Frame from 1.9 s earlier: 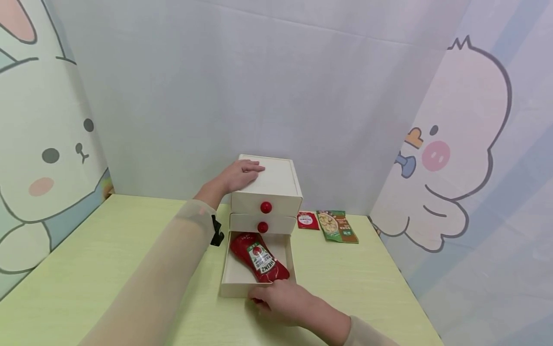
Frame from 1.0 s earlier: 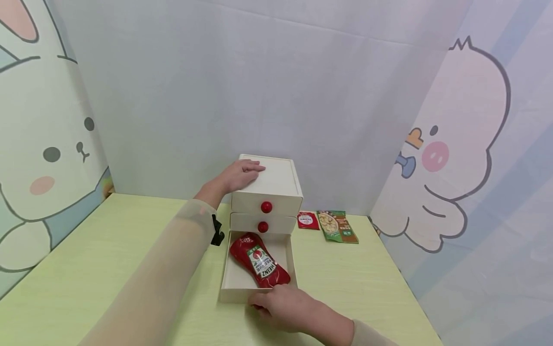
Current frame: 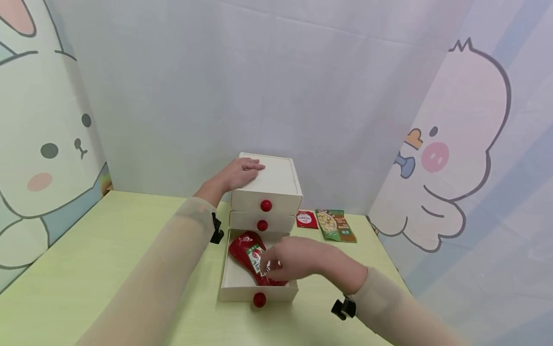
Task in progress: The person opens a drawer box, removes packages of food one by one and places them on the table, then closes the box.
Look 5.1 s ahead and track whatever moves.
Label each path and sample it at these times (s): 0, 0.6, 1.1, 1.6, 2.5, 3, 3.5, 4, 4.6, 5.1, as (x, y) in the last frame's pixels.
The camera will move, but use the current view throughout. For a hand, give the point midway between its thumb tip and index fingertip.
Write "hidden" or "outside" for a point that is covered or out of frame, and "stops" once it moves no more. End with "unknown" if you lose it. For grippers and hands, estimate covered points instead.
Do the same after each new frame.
red Heinz ketchup pouch: (257, 259) (257, 259) (257, 259) (258, 260) (259, 260) (260, 257) (263, 255) (266, 256) (278, 258) (304, 251)
right hand: (266, 282) (262, 262) (251, 259) (249, 259) (247, 256) (248, 254) (252, 256) (256, 258) (272, 261) (302, 254)

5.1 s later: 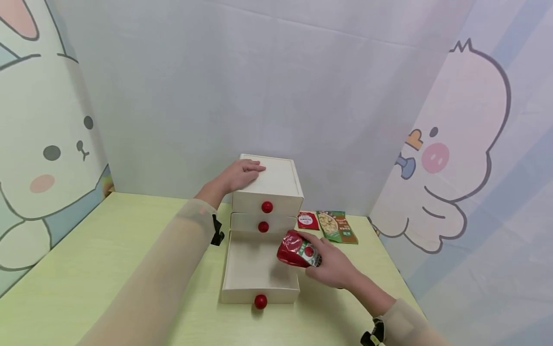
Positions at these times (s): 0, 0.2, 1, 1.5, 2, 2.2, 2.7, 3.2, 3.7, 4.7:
red Heinz ketchup pouch: (305, 252) (314, 250) (319, 253) (319, 255) (320, 255) stops
right hand: (303, 255) (312, 252) (315, 250) (310, 251) (310, 252) (309, 250) (293, 253) (266, 295) (255, 317) (253, 309)

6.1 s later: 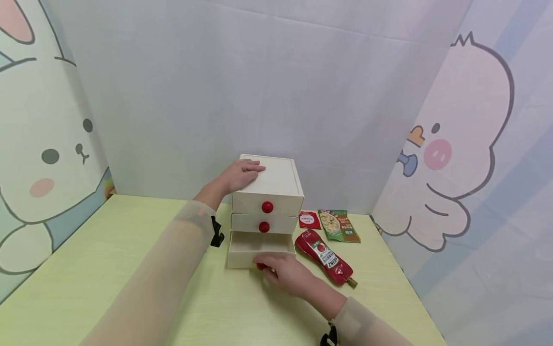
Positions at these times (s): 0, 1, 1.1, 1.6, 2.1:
cream bottom drawer with red knob: (260, 251) (260, 242) stops
right hand: (257, 270) (257, 256) (257, 255) stops

